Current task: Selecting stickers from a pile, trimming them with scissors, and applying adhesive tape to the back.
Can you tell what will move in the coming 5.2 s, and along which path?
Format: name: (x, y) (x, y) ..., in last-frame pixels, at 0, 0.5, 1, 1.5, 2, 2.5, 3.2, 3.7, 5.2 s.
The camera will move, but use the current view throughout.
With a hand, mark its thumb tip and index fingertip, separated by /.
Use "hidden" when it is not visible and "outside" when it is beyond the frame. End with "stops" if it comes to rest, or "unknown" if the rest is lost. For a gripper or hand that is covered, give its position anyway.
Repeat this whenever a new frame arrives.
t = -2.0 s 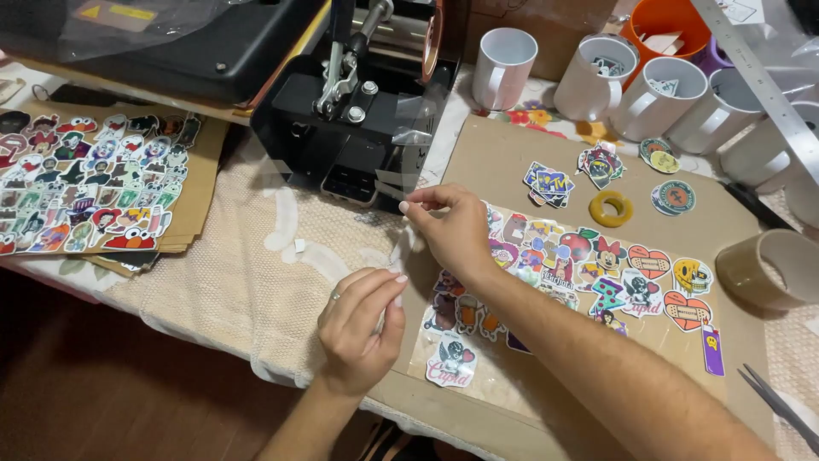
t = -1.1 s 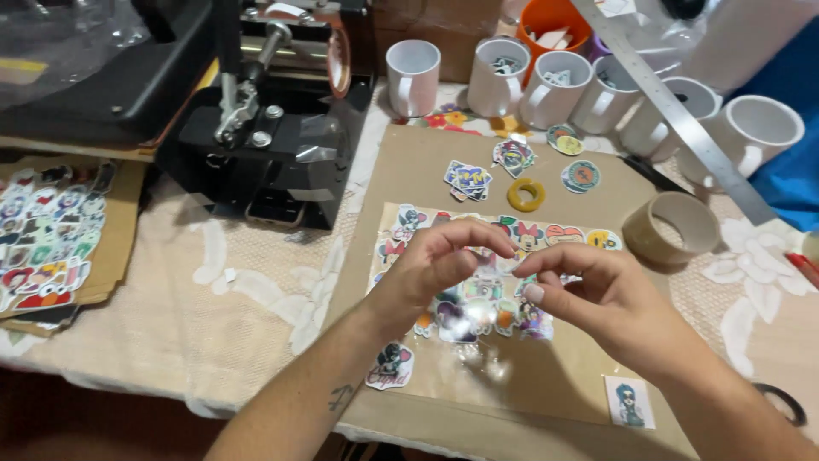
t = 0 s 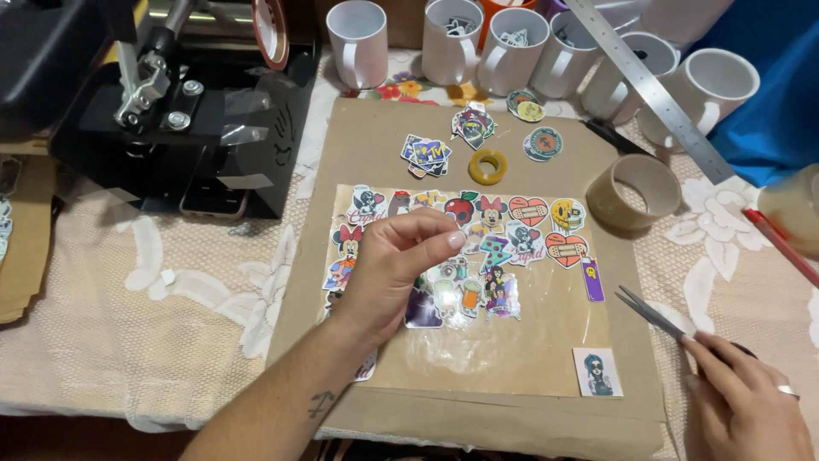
black-handled scissors: (685, 337) (751, 364) (517, 324) (506, 312) (511, 314) (514, 301) (510, 287) (503, 305) (539, 330)
strip of clear tape: (466, 233) (469, 236) (482, 234) (477, 231) (479, 236) (476, 235) (455, 221) (433, 215) (453, 263)
left hand: (461, 242)/(458, 239) (465, 243)/(467, 232) (460, 245)/(477, 231) (461, 237)/(474, 229) (465, 239)/(475, 232) (465, 238)/(469, 233) (454, 223)/(427, 143) (418, 217)/(434, 168) (400, 274)/(442, 267)
right hand: (694, 377)/(688, 339) (730, 365)/(747, 404) (485, 369)/(516, 341) (474, 348)/(500, 329) (476, 348)/(507, 334) (477, 330)/(508, 316) (543, 280)/(524, 263) (523, 336)/(513, 294) (478, 257)/(455, 273)

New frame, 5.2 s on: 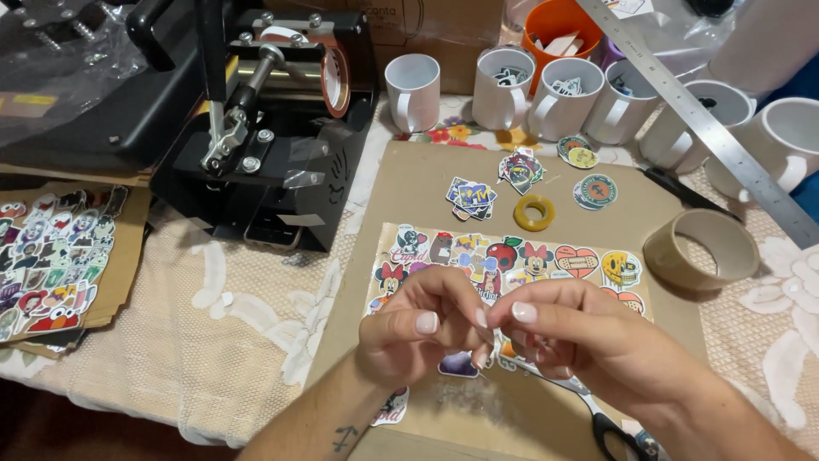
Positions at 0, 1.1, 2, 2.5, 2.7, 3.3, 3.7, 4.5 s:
strip of clear tape: (488, 316) (493, 316) (428, 242) (438, 243) (441, 240) (488, 277) hidden hidden
squarish white-backed sticker: hidden hidden hidden (503, 181) (493, 190) (507, 270) (512, 287) (514, 286)
left hand: (432, 327)/(476, 322) (451, 316)/(476, 317) (433, 251)/(386, 191) (435, 248)/(396, 192) (440, 245)/(398, 191) (487, 275)/(466, 217) (492, 293)/(480, 219) (491, 293)/(482, 222)
right hand: (515, 312)/(490, 325) (501, 318)/(500, 331) (476, 206)/(480, 162) (495, 198)/(498, 158) (500, 192)/(508, 141) (522, 306)/(528, 283) (524, 306)/(524, 304) (520, 292)/(539, 280)

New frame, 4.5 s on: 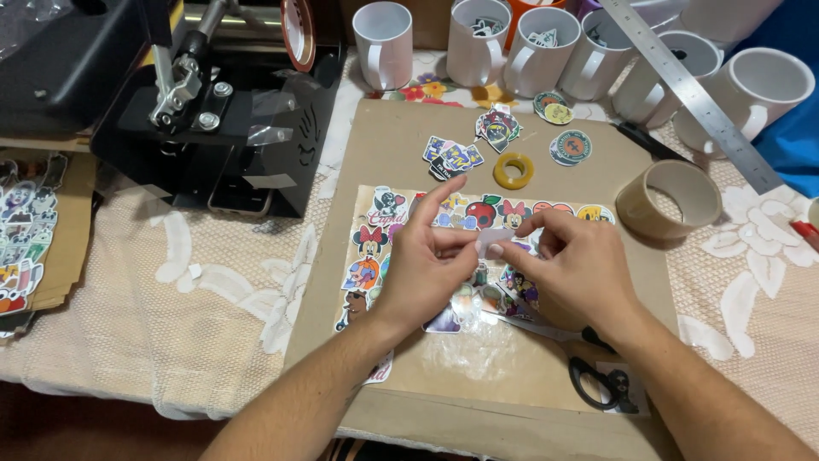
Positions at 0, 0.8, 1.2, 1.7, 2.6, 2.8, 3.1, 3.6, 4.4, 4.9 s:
black-handled scissors: (563, 337) (563, 337) (563, 337) (563, 337) (563, 337) (570, 339) (582, 353) (565, 380) (546, 370) (571, 350)
strip of clear tape: hidden (487, 232) (501, 247) (509, 248) (491, 240) (500, 245) (503, 250) (529, 270) (518, 271) (510, 257)
squarish white-backed sticker: (495, 242) (658, 277) (678, 293) stops
left hand: (473, 250)/(462, 178) (484, 240)/(490, 217) (495, 253)/(502, 241) (503, 255)/(512, 237) (488, 244)/(488, 242) (494, 251)/(492, 247) (498, 256)/(497, 253) (507, 277)/(522, 270) (506, 275)/(517, 272) (500, 259)/(484, 184)
right hand: (501, 248)/(519, 235) (686, 272)/(705, 301) (544, 286)/(542, 254) (514, 253)/(519, 253) (568, 353)/(555, 307) (617, 388)/(585, 346) (617, 378)/(590, 336) (534, 436)/(547, 396) (508, 406)/(531, 377) (608, 377)/(581, 339)

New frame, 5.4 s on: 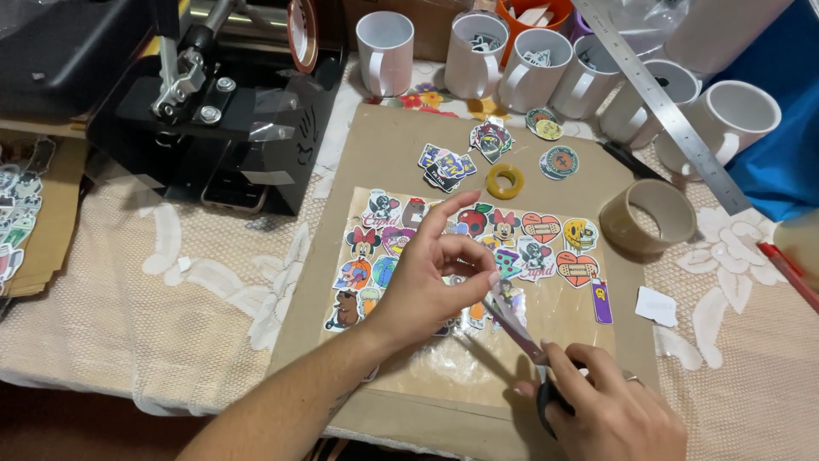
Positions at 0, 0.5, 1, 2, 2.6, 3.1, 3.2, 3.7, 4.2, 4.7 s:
black-handled scissors: (537, 356) (510, 355) stops
strip of clear tape: (495, 275) (432, 202) (417, 193) hidden hidden hidden hidden hidden hidden hidden
small jagged white-backed sticker: hidden hidden (445, 167) (477, 214) (479, 218) (479, 220) (479, 219) (481, 221) (476, 219) (466, 234)
left hand: (498, 279)/(481, 194) (429, 206)/(360, 139) (417, 196)/(349, 137) (455, 225)/(424, 165) (459, 227)/(424, 165) (457, 228)/(418, 163) (455, 228)/(417, 162) (453, 231)/(419, 154) stops
right hand: (535, 361)/(558, 342) (537, 375)/(503, 343) (440, 181)/(445, 159) (491, 222)/(481, 203) (490, 227)/(480, 208) (489, 228)/(481, 207) (488, 228)/(479, 208) (490, 227)/(479, 209) (477, 221)/(476, 215) (479, 211)/(462, 231)

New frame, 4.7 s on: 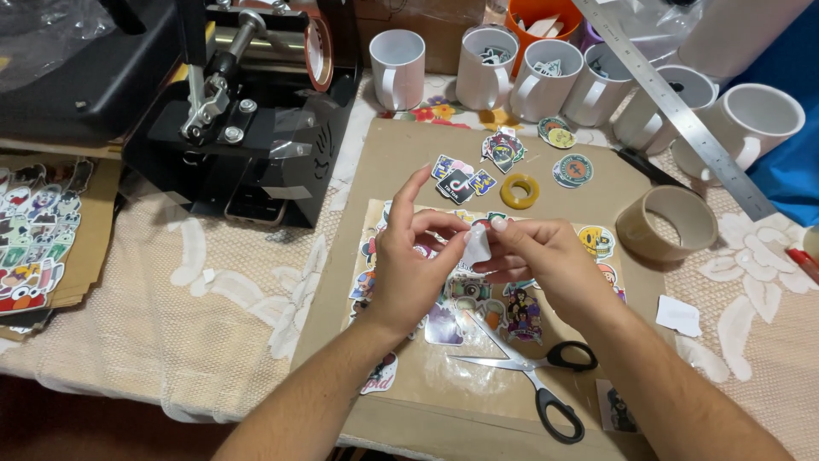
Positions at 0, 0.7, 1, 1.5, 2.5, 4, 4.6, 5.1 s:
small jagged white-backed sticker: (477, 245) (472, 248) (475, 244) (477, 239) (714, 325) stops
small die-cut white-backed sticker: hidden hidden hidden hidden hidden (461, 190) (493, 170) (533, 251)
left hand: (464, 237)/(428, 166) (475, 244)/(424, 169) (449, 216)/(421, 174) (467, 237)/(424, 173) (494, 267)/(498, 260) (469, 205)/(470, 199) (494, 178)/(505, 168) (526, 256)/(526, 237)
right hand: (490, 221)/(473, 241) (476, 247)/(469, 238) (483, 242)/(475, 234) (492, 231)/(490, 210) (731, 316)/(736, 306) (535, 254)/(533, 247) (545, 252)/(547, 245) (541, 253)/(532, 254)

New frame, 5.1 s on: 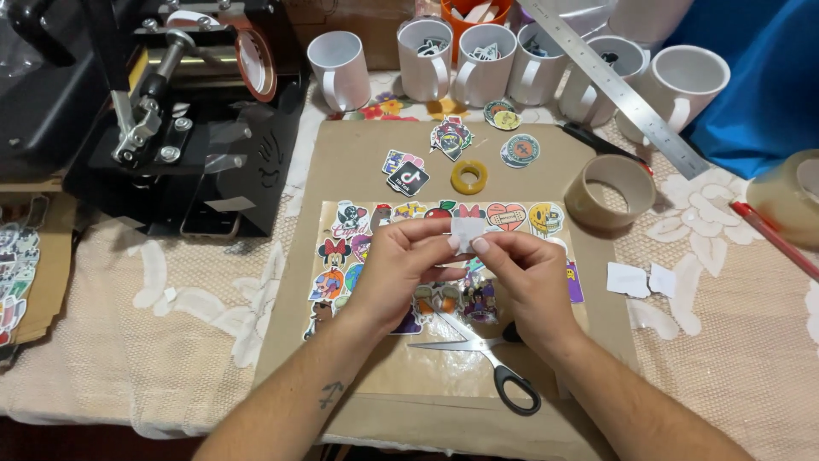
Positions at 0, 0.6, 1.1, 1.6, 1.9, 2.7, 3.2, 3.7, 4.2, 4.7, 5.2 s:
small die-cut white-backed sticker: (468, 234) (464, 240) (465, 247) (459, 243) (459, 252) (456, 244) (450, 243) (528, 240) (646, 282) (646, 282) hidden
left hand: (462, 240)/(464, 222) (461, 250)/(467, 227) (466, 260)/(471, 235) (456, 250)/(459, 231) (460, 262)/(460, 235) (458, 253)/(446, 222) (442, 250)/(425, 210) (434, 239)/(425, 206) (439, 240)/(444, 232) (447, 333)/(464, 311) (467, 320)/(477, 315)
right hand: (472, 235)/(467, 238) (469, 238)/(470, 244) (468, 243)/(473, 249) (474, 238)/(474, 248) (466, 249)/(479, 241) (472, 242)/(470, 255) (466, 255)/(463, 263) (550, 249)/(552, 262) (653, 235)/(664, 237) (310, 181)/(314, 185) (449, 179)/(463, 155)

